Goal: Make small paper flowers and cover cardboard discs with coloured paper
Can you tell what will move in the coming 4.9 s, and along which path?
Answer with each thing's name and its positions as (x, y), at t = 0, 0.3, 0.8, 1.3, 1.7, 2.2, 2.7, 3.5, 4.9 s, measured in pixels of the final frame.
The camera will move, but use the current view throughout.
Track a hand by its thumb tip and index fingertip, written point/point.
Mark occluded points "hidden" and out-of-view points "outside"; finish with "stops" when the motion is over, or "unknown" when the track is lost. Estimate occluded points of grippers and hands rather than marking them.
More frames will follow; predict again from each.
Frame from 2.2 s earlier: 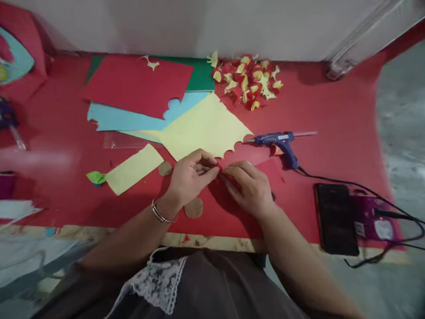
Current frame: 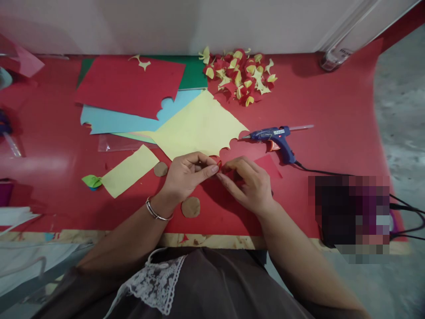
left hand: (223, 170)/(214, 168) (220, 169)/(215, 171) (223, 169)/(214, 168) (221, 168)/(211, 164) (216, 170)/(216, 168) (223, 170)/(212, 155) (221, 169)/(210, 149) (223, 167)/(207, 146) (215, 170)/(219, 162)
right hand: (220, 174)/(224, 175) (222, 174)/(223, 173) (224, 172)/(225, 173) (223, 171)/(224, 174) (224, 170)/(224, 172) (225, 171)/(225, 175) (226, 170)/(225, 175) (225, 172)/(224, 176) (229, 168)/(230, 173)

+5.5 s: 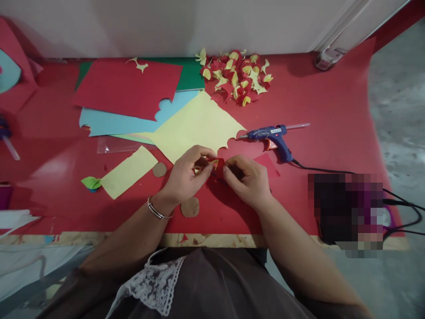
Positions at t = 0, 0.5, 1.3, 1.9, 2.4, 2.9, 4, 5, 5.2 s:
small red and yellow paper flower: (218, 165) (217, 166) (215, 165) (216, 168) (213, 168) (214, 167) (210, 170) (206, 174) (206, 172)
blue hot glue gun: (272, 136) (272, 136) (272, 136) (272, 136) (272, 136) (272, 136) (272, 135) (256, 145) (260, 142)
left hand: (214, 166)/(216, 160) (217, 167)/(215, 159) (218, 167)/(215, 163) (213, 170)/(215, 157) (211, 175)/(214, 154) (215, 172)/(208, 149) (206, 166)/(204, 158) (202, 166)/(203, 161) (202, 165)/(203, 160)
right hand: (226, 168)/(228, 174) (225, 170)/(226, 175) (224, 171)/(226, 177) (222, 170)/(223, 172) (219, 169)/(222, 173) (220, 169)/(222, 172) (264, 148)/(279, 142) (251, 157)/(265, 151) (255, 156)/(270, 150)

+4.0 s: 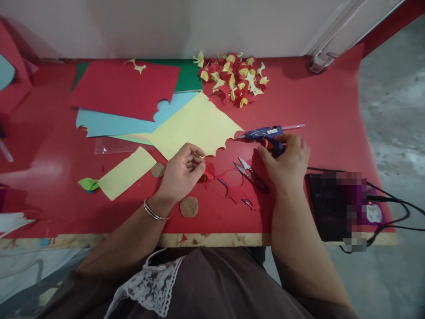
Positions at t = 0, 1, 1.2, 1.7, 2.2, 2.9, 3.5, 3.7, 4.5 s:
blue hot glue gun: (269, 136) (253, 145) (257, 142) (242, 149) stops
right hand: (261, 148)/(275, 142) (248, 157)/(262, 151) (253, 156)/(267, 150) (242, 162)/(252, 154) stops

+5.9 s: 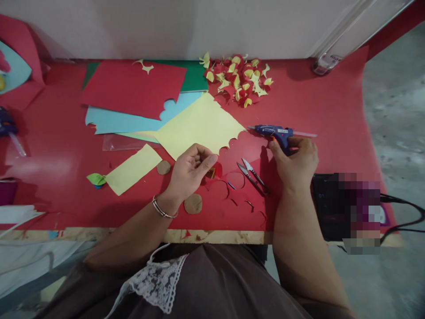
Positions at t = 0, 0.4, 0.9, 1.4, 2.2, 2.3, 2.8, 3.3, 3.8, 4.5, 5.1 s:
small red and yellow paper flower: (215, 169) (211, 167) (214, 165) (218, 162) (219, 164) (216, 162) (211, 156) (218, 164) (212, 165) (201, 174) (202, 172)
left hand: (219, 156)/(211, 162) (218, 152)/(206, 161) (215, 151)/(206, 162) (215, 160)/(209, 159) (219, 162)/(211, 151) (216, 161)/(209, 149) (212, 159)/(203, 147) (218, 167)/(213, 156) (214, 168)/(207, 156) (197, 175)/(203, 171) (193, 175)/(200, 175)
right hand: (271, 144)/(286, 144) (214, 175)/(224, 173) (218, 169)/(221, 174) (223, 166)/(225, 171) (226, 168)/(228, 174) (228, 167)/(231, 172) (235, 171)/(240, 176) (232, 171)/(234, 175) (229, 171)/(229, 175) (221, 177)/(223, 178) (222, 176)/(222, 178)

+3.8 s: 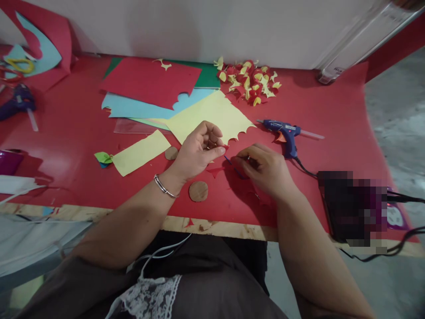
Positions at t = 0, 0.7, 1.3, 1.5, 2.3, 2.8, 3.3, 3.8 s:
small red and yellow paper flower: (223, 148) (210, 158) (210, 159) (209, 157) (224, 154) (226, 153) (220, 149) (215, 153)
large yellow sheet with scalloped edge: (211, 119) (211, 119) (211, 119) (211, 119) (214, 122) (214, 123) (216, 126) (216, 127)
left hand: (224, 152)/(219, 138) (206, 160)/(212, 155) (201, 162)/(209, 160) (201, 159)/(210, 155) (225, 158)/(223, 149) (224, 159)/(226, 150) (226, 153)/(221, 147) (227, 140)/(219, 148)
right hand: (238, 160)/(238, 163) (229, 167)/(230, 168) (230, 167)/(230, 169) (229, 167)/(229, 167) (230, 160)/(229, 159) (231, 159)/(229, 162) (237, 158)/(234, 163) (235, 160)/(231, 163)

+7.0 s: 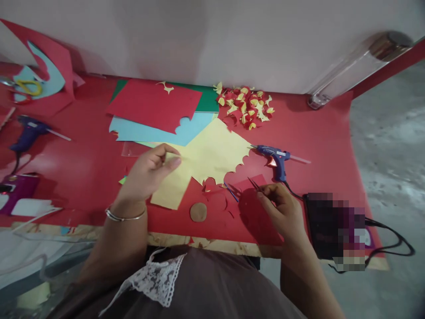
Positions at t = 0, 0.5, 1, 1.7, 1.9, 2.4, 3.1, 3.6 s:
small yellow paper rectangle: (173, 182) (205, 194) (206, 193) (206, 193) (207, 195) (206, 197) (206, 200) (204, 201)
black thread snips: (260, 191) (237, 195) (236, 194) (235, 192) stops
left hand: (183, 159)/(177, 161) (220, 184)/(209, 185) (220, 185)/(211, 188) (220, 186)/(209, 191) (221, 186)/(209, 191) stops
right hand: (258, 194)/(263, 198) (234, 196)/(233, 198) (229, 197)/(232, 198) stops

